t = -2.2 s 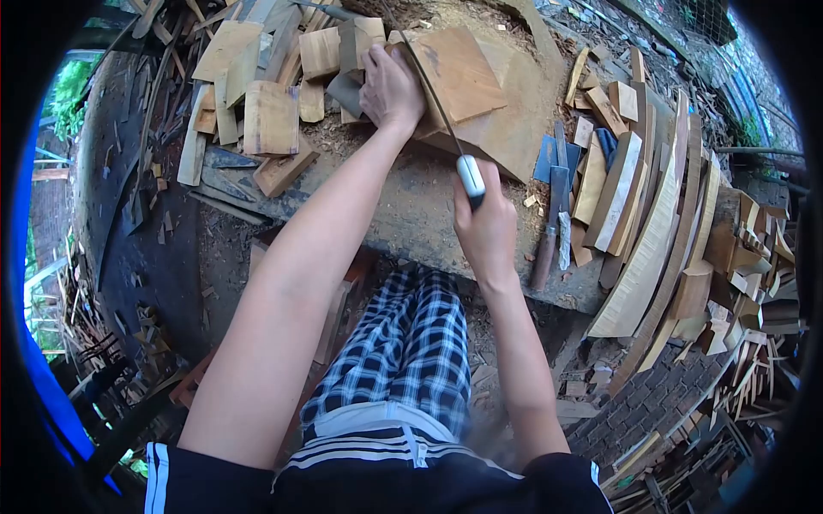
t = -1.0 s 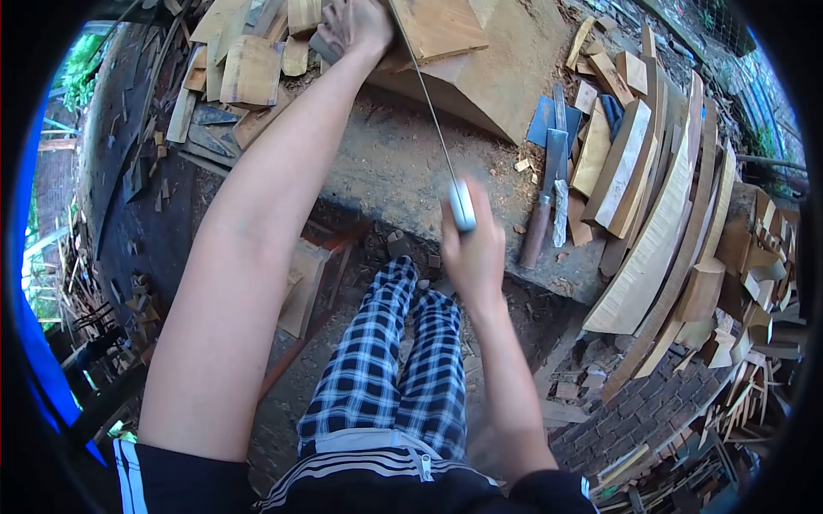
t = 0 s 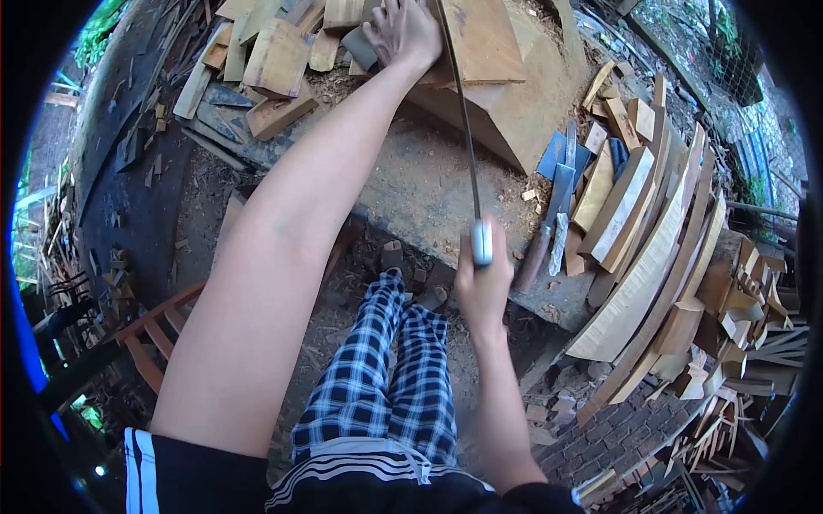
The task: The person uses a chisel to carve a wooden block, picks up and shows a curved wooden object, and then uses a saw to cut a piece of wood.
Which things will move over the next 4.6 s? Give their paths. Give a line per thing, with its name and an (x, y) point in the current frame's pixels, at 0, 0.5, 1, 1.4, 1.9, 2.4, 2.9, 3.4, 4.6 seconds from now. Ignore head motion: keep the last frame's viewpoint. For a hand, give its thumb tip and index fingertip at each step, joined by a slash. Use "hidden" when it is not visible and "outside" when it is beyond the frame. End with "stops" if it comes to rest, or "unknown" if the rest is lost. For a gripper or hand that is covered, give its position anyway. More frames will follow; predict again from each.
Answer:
hand saw with white and black handle: (475, 193) (471, 118) (478, 204) (469, 114) (469, 128) (465, 144) (468, 179) (468, 204) (463, 93)
right hand: (469, 239)/(483, 214) (460, 163)/(477, 144) (471, 252)/(485, 229) (465, 172)/(478, 149) (459, 185)/(472, 168) (455, 197)/(468, 179) (456, 227)/(469, 207) (457, 248)/(472, 229) (455, 139)/(465, 126)

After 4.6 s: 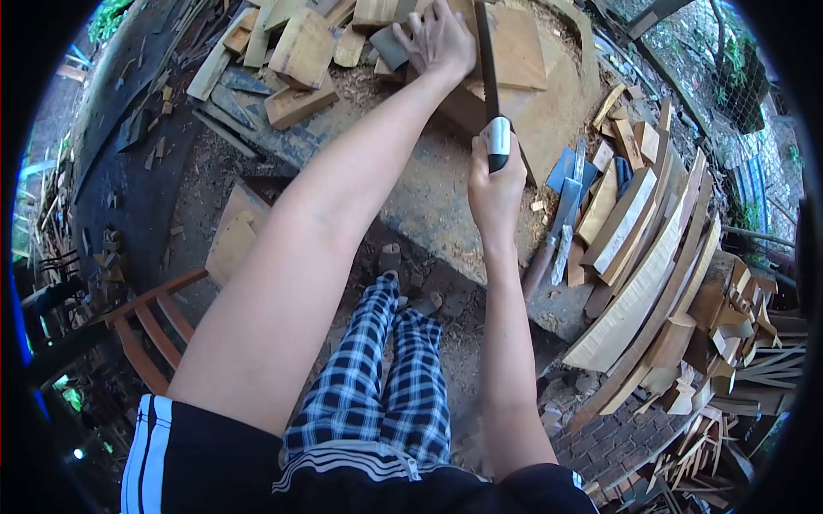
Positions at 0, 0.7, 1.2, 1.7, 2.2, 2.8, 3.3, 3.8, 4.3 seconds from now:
hand saw with white and black handle: (492, 102) (491, 221) (490, 218) (489, 190) (500, 150) (491, 61) (497, 103) (500, 140) (495, 169)
right hand: (481, 145)/(491, 134) (477, 261)/(493, 241) (472, 257)/(486, 239) (476, 232)/(492, 213) (491, 203)/(501, 185) (484, 106)/(495, 98) (484, 153)/(494, 150) (486, 189)/(498, 175) (481, 211)/(496, 194)

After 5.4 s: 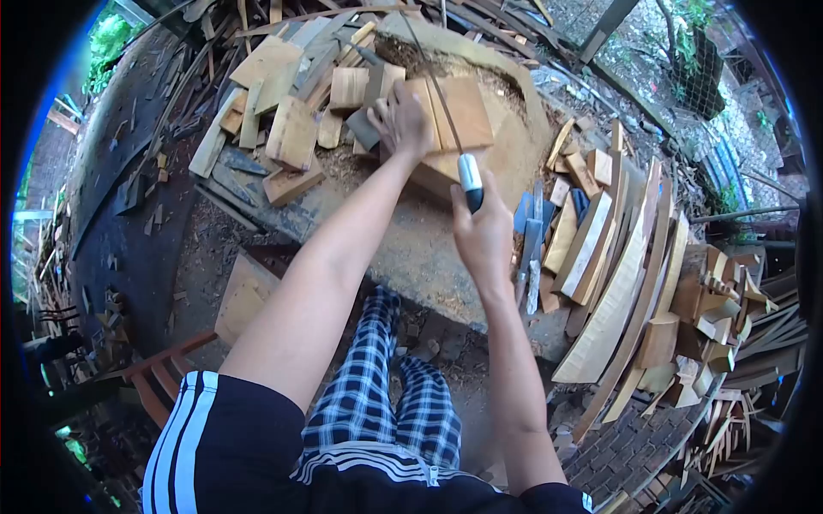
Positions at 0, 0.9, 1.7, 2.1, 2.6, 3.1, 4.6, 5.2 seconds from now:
hand saw with white and black handle: (455, 137) (541, 253) (529, 225) (473, 168) (474, 232) (491, 214) (481, 142) (475, 184)
flat square wooden block: (450, 114) (453, 119) (458, 113) (457, 114) (463, 126) (457, 121) (458, 111) (454, 102)
left hand: (415, 97)/(398, 80) (440, 111)/(433, 99) (441, 147)/(422, 111) (494, 75)/(478, 74) (483, 76)/(476, 79) (474, 65)/(471, 69) (485, 58)/(475, 64) (468, 57)/(458, 62)
right hand: (460, 189)/(478, 165) (520, 286)/(544, 274) (507, 259)/(527, 248) (461, 216)/(480, 200) (460, 282)/(482, 260) (472, 283)/(497, 254) (466, 197)/(479, 184) (451, 254)/(477, 224)

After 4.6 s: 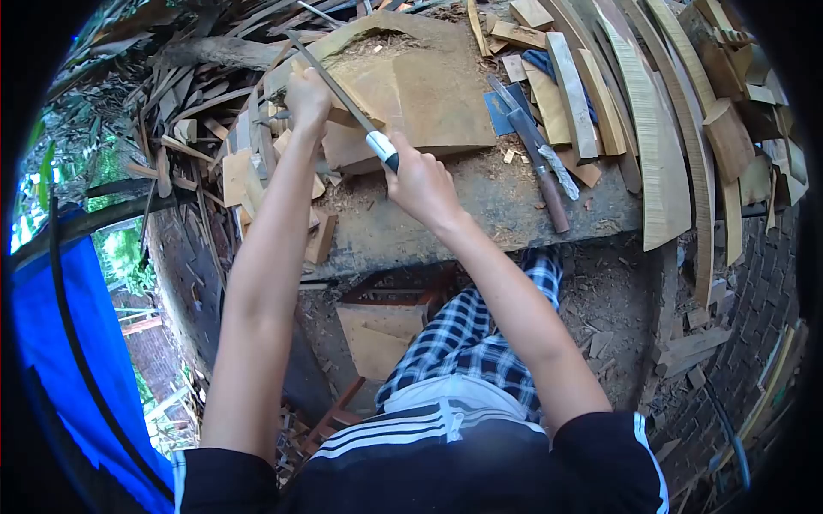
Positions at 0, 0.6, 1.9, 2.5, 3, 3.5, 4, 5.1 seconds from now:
hand saw with white and black handle: (361, 120) (385, 154) (435, 207) (371, 136) (389, 156) (418, 195) (413, 187) (357, 121)
flat square wooden block: (343, 107) (339, 101) (341, 102) (332, 97) (335, 99) (334, 99) (335, 100) (328, 96)
left hand: (310, 61)/(318, 66) (307, 69)/(311, 75) (309, 65)/(312, 75) (302, 57)/(307, 66) (303, 56)/(311, 66) (299, 57)/(308, 67) stops
right hand: (393, 167)/(395, 146) (418, 219)/(416, 180) (453, 254)/(454, 219) (406, 194)/(402, 155) (417, 207)/(416, 172) (437, 234)/(431, 195) (440, 235)/(433, 199) (393, 177)/(388, 146)

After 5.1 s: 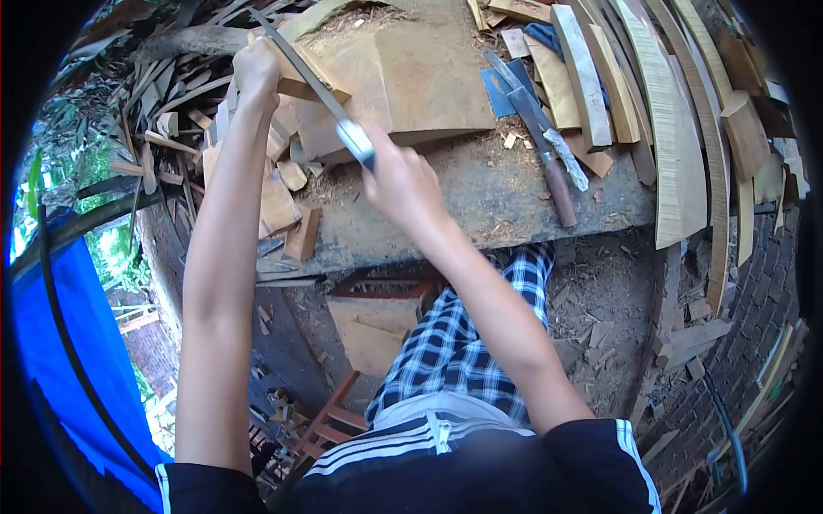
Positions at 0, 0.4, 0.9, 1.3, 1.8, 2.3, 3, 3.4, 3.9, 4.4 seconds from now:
hand saw with white and black handle: (331, 104) (325, 94) (314, 91) (313, 86) (345, 128) (368, 156) (352, 134) (380, 176) (376, 169) (316, 88)
right hand: (376, 169)/(368, 132) (371, 154)/(366, 120) (365, 159)/(357, 127) (359, 156)/(358, 127) (389, 203)/(384, 155) (409, 226)/(405, 187) (402, 200)/(396, 166) (414, 234)/(408, 192) (419, 236)/(410, 193) (355, 147)/(357, 120)

